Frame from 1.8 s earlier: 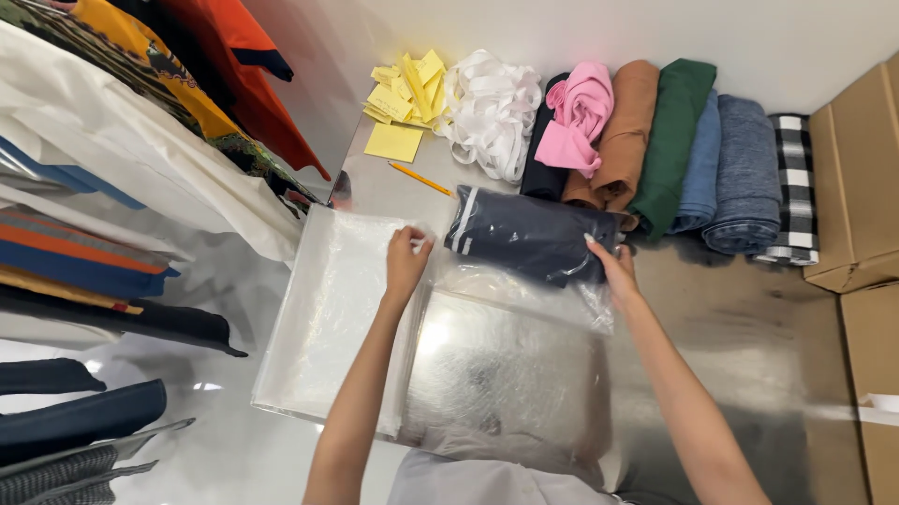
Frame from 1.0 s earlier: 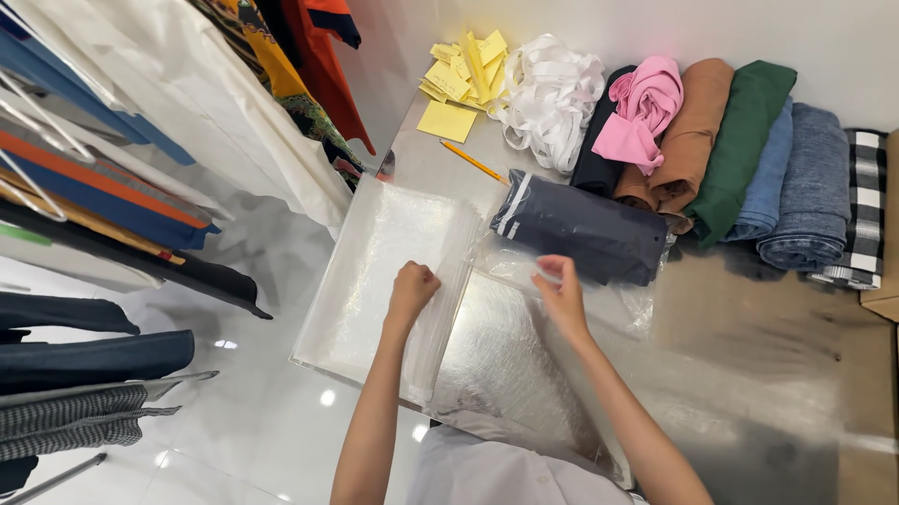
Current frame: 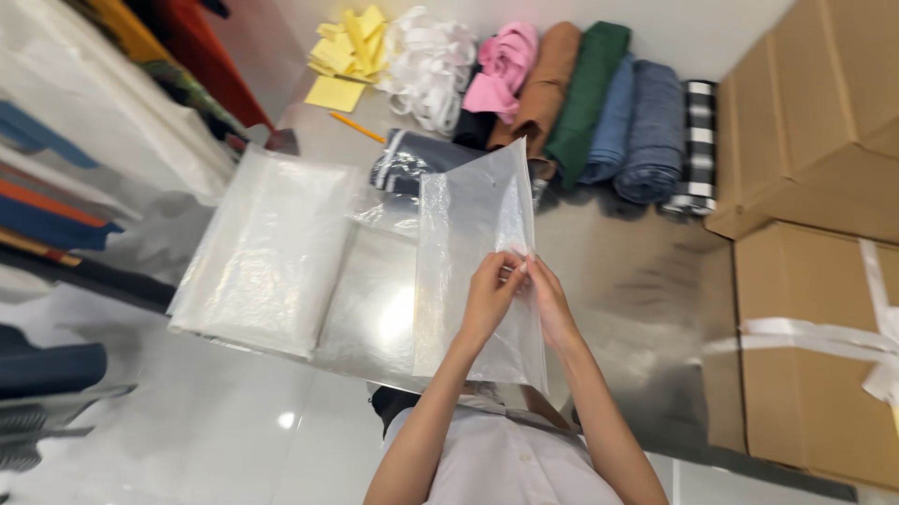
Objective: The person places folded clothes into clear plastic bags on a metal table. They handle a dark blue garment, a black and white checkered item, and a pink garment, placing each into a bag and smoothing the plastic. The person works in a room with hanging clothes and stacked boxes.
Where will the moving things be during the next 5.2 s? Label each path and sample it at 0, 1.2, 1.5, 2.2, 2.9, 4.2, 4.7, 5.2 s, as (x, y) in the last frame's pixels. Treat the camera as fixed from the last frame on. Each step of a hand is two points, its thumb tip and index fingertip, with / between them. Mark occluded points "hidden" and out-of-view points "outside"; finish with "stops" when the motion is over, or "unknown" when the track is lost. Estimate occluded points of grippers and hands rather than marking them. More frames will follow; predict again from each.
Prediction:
clear plastic bag: (475, 269) (626, 323) (588, 307) (428, 275) stops
left hand: (526, 266)/(523, 269) (625, 334)/(617, 328) (514, 284)/(518, 284) (474, 297)/(472, 267) (502, 326)/(500, 300) (519, 308)/(513, 308) (525, 330)/(516, 327) (519, 327)/(518, 334)
right hand: (527, 258)/(508, 251) (633, 315)/(619, 300) (633, 302)/(623, 293) (551, 283)/(560, 275) (546, 346)/(546, 343) (529, 318)/(529, 313) (525, 316)/(519, 315) (522, 314)/(527, 309)

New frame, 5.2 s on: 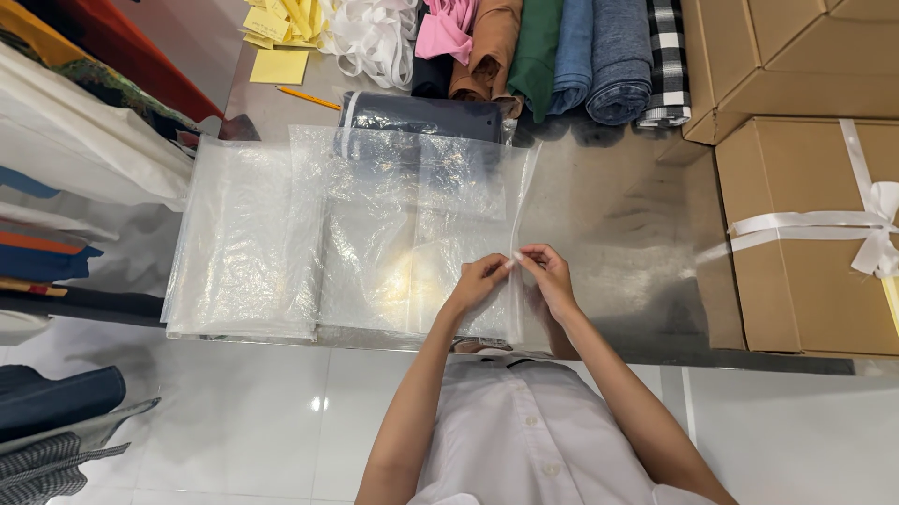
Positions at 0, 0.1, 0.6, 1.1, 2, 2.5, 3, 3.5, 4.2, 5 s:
clear plastic bag: (410, 236) (412, 234) (416, 237) (417, 235) (418, 237) (419, 236) (417, 235) (412, 238) (422, 219) (414, 210)
black and white checkered garment: (667, 59) (667, 59) (667, 59) (667, 59) (667, 59) (667, 59) (667, 59) (667, 59) (667, 59) (672, 25)
left hand: (514, 267)/(515, 274) (517, 271)/(515, 275) (517, 279)/(514, 279) (515, 280)/(513, 277) (520, 280)/(518, 277) (520, 281)/(518, 278) (530, 250)/(510, 255) (499, 243)/(499, 253) (529, 194)/(518, 203) (532, 194)/(522, 202)
right hand: (515, 253)/(519, 248) (515, 254)/(520, 247) (542, 199)/(544, 200) (543, 165)/(544, 160) (542, 174)/(542, 173) (544, 187)/(544, 182) (514, 278)/(533, 240) (545, 279)/(548, 282) (641, 142)/(631, 147) (666, 72)/(660, 88)

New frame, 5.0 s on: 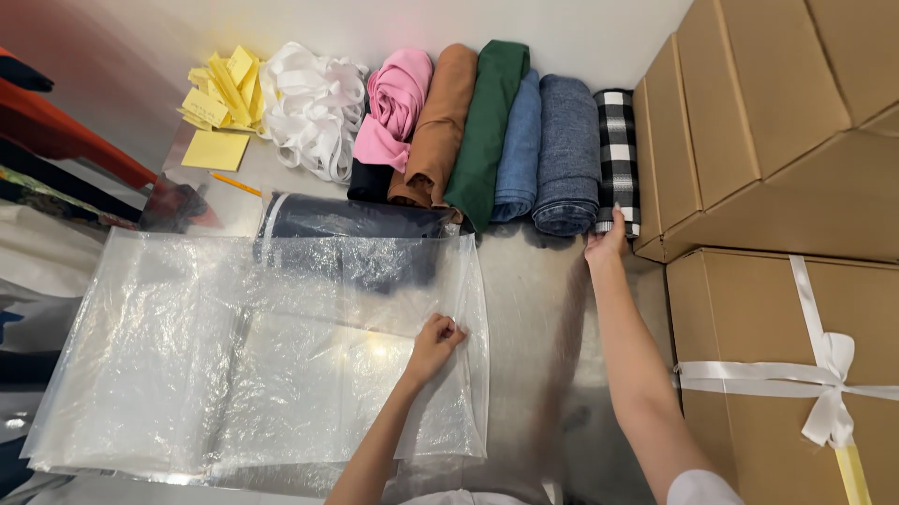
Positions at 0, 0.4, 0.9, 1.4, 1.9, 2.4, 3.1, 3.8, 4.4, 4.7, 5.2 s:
clear plastic bag: (330, 348) (350, 342) (365, 345) (380, 351) (376, 352) (362, 365) (397, 413) (525, 452) (583, 496) (580, 503) (569, 498)
black and white checkered garment: (618, 161) (627, 201) (638, 315) (631, 291) (591, 407) (534, 486) (486, 437) (536, 354) (530, 327) (507, 309) (494, 307)
left hand: (465, 332)/(455, 338) (476, 328)/(467, 334) (494, 337)/(483, 344) (507, 363)/(498, 367) (503, 376)/(493, 377) (457, 372)/(458, 376) (551, 498)/(540, 485) (547, 491)/(542, 487) outside outside outside
right hand: (617, 200)/(612, 209) (622, 242)/(620, 251) (609, 400)/(585, 403) (608, 287)/(653, 273) (609, 392)/(570, 370) (500, 475)/(514, 415) (481, 415)/(494, 388) (547, 334)/(544, 330) (548, 308)/(552, 322) (521, 286)/(525, 299) (496, 318)/(498, 312)

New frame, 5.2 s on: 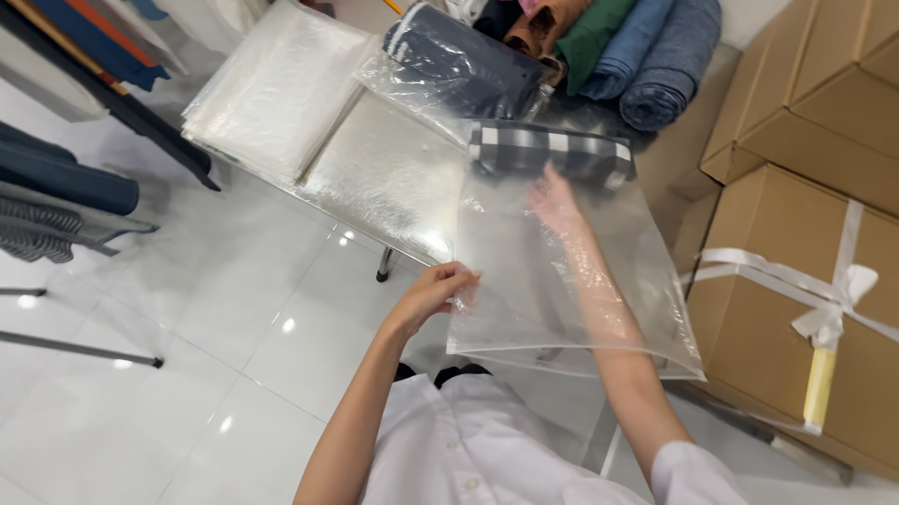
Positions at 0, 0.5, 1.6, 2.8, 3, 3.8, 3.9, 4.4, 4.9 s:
clear plastic bag: (565, 252) (548, 259) (543, 263) (529, 262) (529, 266) (534, 276) (531, 271) (529, 266) (527, 264)
black and white checkered garment: (549, 153) (545, 167) (546, 210) (539, 229) (540, 234) (546, 247) (542, 241) (543, 236) (539, 234)
left hand: (480, 279)/(479, 288) (470, 268)/(461, 278) (462, 215)/(460, 223) (430, 282)/(421, 288) (454, 256)/(429, 254) (488, 266)/(505, 203) (521, 257)/(549, 236) (520, 283)/(544, 257) (516, 281)/(540, 260)
right hand: (548, 157)/(547, 172) (663, 378)/(632, 360) (658, 281)/(658, 281) (606, 336)/(601, 344) (604, 304)/(604, 318) (580, 298)/(607, 254) (555, 273)/(562, 237) (531, 283)/(536, 247) (528, 286)/(536, 247)

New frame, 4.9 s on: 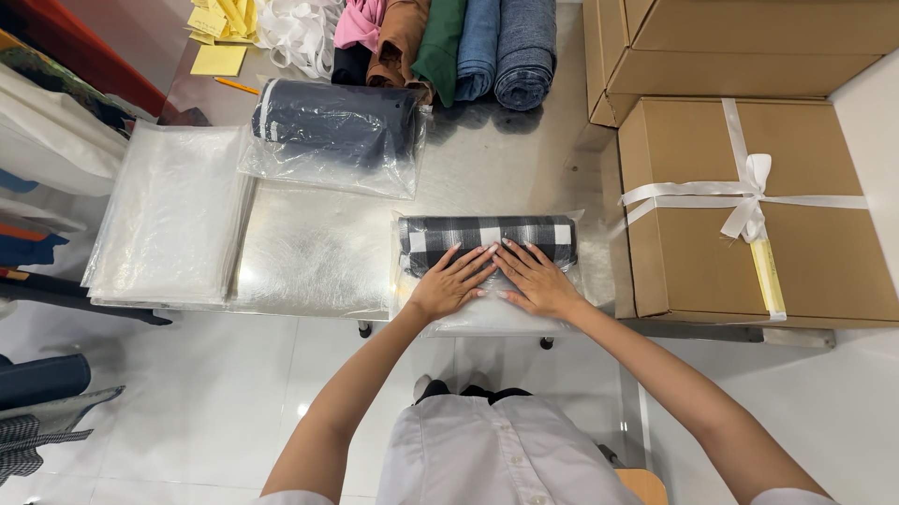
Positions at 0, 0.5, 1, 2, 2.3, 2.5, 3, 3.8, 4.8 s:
clear plastic bag: (489, 274) (489, 272) (488, 275) (493, 274) (492, 271) (494, 265) (381, 191) (358, 181) (340, 180)
black and white checkered garment: (487, 243) (488, 242) (487, 246) (492, 245) (492, 240) (493, 234) (376, 155) (356, 148) (336, 149)
left hand: (486, 294)/(499, 264) (488, 294)/(498, 264) (488, 315)/(494, 280) (402, 311)/(403, 288) (420, 263)/(391, 242) (415, 259)/(410, 248) (306, 185)/(295, 166) (285, 166)/(276, 155) (346, 187)/(332, 141)
right hand: (499, 294)/(489, 256) (498, 291)/(489, 255) (497, 309)/(487, 270) (575, 310)/(569, 290) (569, 265)/(591, 240) (566, 259)/(574, 241) (450, 187)/(466, 164) (420, 179)/(430, 172) (336, 176)/(333, 124)

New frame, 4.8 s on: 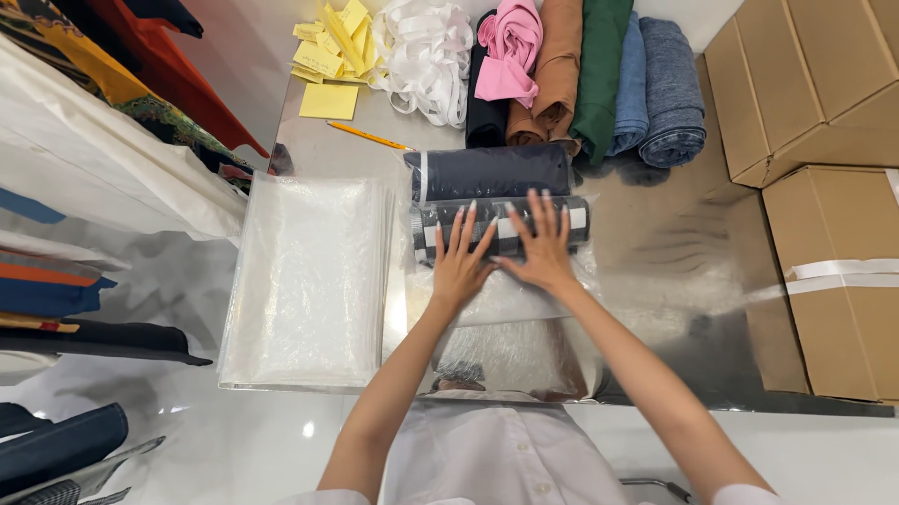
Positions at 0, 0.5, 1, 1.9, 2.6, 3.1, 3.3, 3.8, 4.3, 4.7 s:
clear plastic bag: (501, 261) (494, 245) stops
black and white checkered garment: (500, 229) (494, 216) stops
pink garment: (508, 50) (508, 50) (508, 50) (508, 50) (524, 31) (516, 42) (531, 25) (629, 177) (602, 294) (594, 275)
left hand: (500, 264)/(498, 220) (488, 251)/(487, 214) (501, 256)/(490, 212) (557, 183)/(555, 182) (535, 70)/(502, 4) (534, 42)/(499, 14) (552, 24)/(495, 15) (656, 216)/(581, 191) (567, 403)/(544, 335) (378, 308)/(347, 298)
right hand: (493, 255)/(506, 205) (482, 243)/(495, 198) (520, 259)/(523, 238) (562, 121)/(568, 111) (567, 83)/(584, 81) (583, 71)/(600, 68) (614, 76)/(617, 70) (654, 204)/(615, 211) (630, 303)/(621, 288) (634, 277)/(594, 266)

